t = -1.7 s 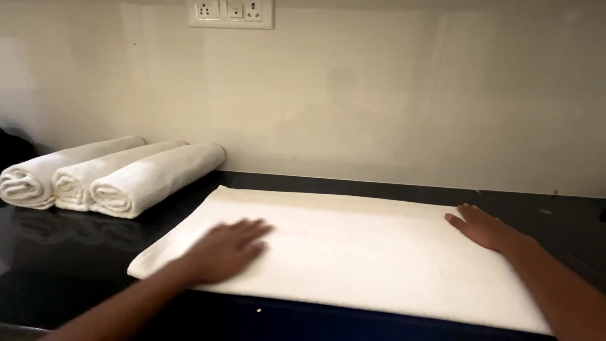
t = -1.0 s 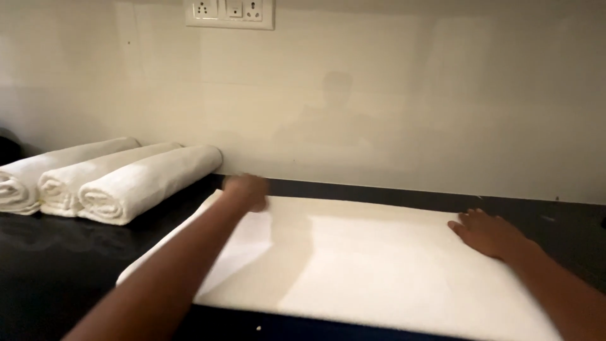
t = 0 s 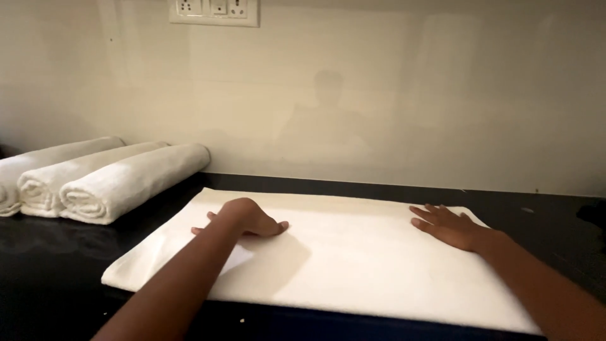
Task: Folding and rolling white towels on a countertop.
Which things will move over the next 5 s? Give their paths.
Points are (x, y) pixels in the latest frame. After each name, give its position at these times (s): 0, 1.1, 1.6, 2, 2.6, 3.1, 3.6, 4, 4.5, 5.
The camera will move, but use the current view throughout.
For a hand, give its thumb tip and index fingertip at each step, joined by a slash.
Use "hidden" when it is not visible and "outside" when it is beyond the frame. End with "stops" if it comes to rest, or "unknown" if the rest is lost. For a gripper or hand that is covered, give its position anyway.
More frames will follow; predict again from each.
white towel: (324, 251) (348, 263) (368, 262) (371, 264) (360, 277) (348, 275) (339, 274) (343, 271) (347, 276) (344, 279)
left hand: (289, 226)/(254, 217) (290, 240)/(255, 222) (297, 228)/(275, 211) (289, 226)/(248, 211) (300, 222)/(274, 202) (306, 216)/(287, 207) (310, 209)/(294, 195) (316, 209)/(295, 188) (316, 198)/(301, 178) (297, 182)/(288, 174)
right hand: (416, 225)/(414, 210) (399, 245)/(391, 226) (408, 255)/(414, 237) (378, 228)/(380, 207) (377, 247)/(384, 226) (350, 216)/(371, 205) (346, 209)/(366, 196) (345, 197)/(372, 185) (351, 197)/(379, 184) (359, 194)/(376, 184)

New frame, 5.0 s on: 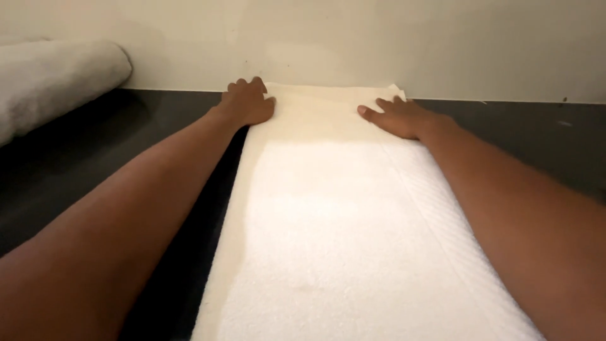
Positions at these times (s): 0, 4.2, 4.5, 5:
white towel: (336, 218) (311, 220) (311, 220) (331, 221)
left hand: (273, 97)/(261, 87) (201, 43)/(196, 37) (265, 128)/(266, 112) (272, 100)/(251, 92)
right hand: (358, 111)/(378, 99) (334, 123)/(355, 109) (335, 126)/(353, 107) (360, 117)/(386, 116)

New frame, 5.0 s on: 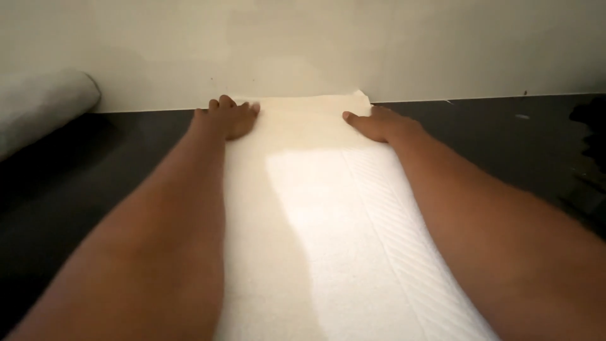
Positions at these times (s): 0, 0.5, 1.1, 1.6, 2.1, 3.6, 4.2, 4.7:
white towel: (317, 218) (316, 223) (311, 226) (298, 258) stops
left hand: (256, 105)/(235, 100) (267, 117)/(267, 113) (267, 123)/(262, 109) (274, 142)/(261, 136) (272, 157)/(252, 137) (266, 186)/(268, 168) (261, 184)/(262, 167) (256, 187)/(256, 173)
right hand: (343, 115)/(371, 113) (330, 114)/(349, 104) (336, 124)/(359, 119) (313, 130)/(339, 121) (321, 158)/(343, 138) (357, 184)/(374, 158) stops

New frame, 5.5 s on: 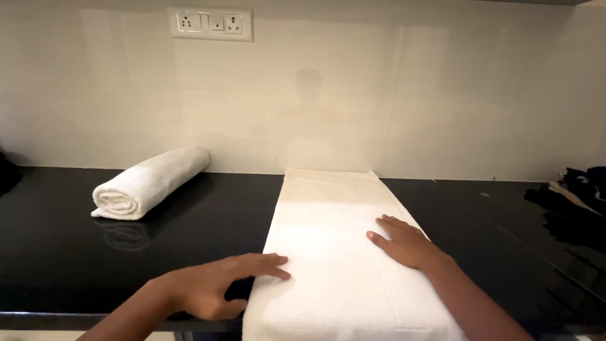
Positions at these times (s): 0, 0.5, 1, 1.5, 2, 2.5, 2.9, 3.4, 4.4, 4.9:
white towel: (341, 254) (340, 257) (342, 258) (345, 257) (337, 253) (344, 254) (347, 252) (346, 246) (346, 242) (343, 236)
left hand: (234, 313)/(286, 279) (258, 338)/(297, 314) (287, 294)/(252, 302) (284, 261)/(254, 289) (267, 268)/(222, 282) (268, 278)/(221, 291) (272, 273)/(231, 289) (268, 268)/(267, 256) (280, 268)/(279, 262) (287, 243)/(277, 252)
right hand: (370, 235)/(380, 221) (371, 236)/(381, 220) (364, 238)/(369, 231) (313, 316)/(336, 299) (349, 311)/(364, 297) (468, 325)/(447, 305) (460, 280)/(456, 275) (425, 266)/(422, 268) (429, 282)/(420, 267) (415, 245)/(419, 247)

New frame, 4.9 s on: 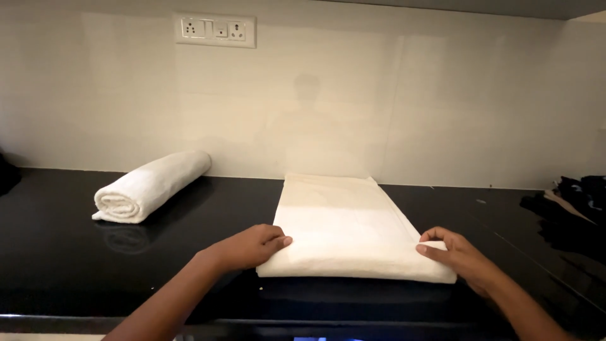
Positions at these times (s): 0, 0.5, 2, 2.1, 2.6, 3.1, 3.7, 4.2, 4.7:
white towel: (346, 235) (346, 231) (347, 231) (347, 231) (346, 225) (345, 221) stops
left hand: (291, 240)/(280, 249) (296, 238)/(291, 237) (302, 266)/(298, 237) (302, 261)/(298, 236) (299, 240)/(287, 225) (278, 218)/(277, 223) (286, 222)/(280, 212) stops
right hand: (416, 244)/(419, 246) (412, 246)/(424, 250) (410, 240)/(406, 240) (406, 248)/(407, 243) (415, 262)/(410, 236) (412, 238)/(410, 223) (414, 239)/(407, 221) (414, 220)/(414, 219) (414, 218)/(415, 222)

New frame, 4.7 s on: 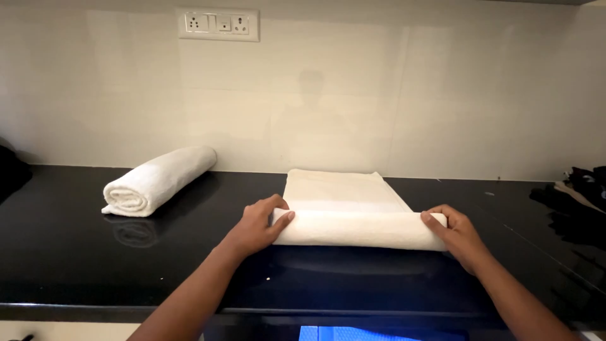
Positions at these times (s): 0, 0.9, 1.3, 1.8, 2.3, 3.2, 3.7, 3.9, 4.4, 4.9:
left hand: (292, 215)/(285, 209) (303, 241)/(297, 219) (304, 233)/(295, 210) (295, 241)/(291, 207) (296, 229)/(290, 213) (297, 224)/(283, 200) (294, 229)/(290, 203) (294, 226)/(289, 203) (295, 217)/(290, 205) (294, 215)/(290, 206)
right hand: (423, 215)/(423, 220) (431, 214)/(445, 208) (418, 227)/(422, 217) (420, 247)/(419, 215) (421, 239)/(424, 216) (424, 221)/(430, 219) (424, 218)/(432, 220) (425, 217)/(432, 218) (426, 214)/(436, 223) (428, 210)/(435, 223)

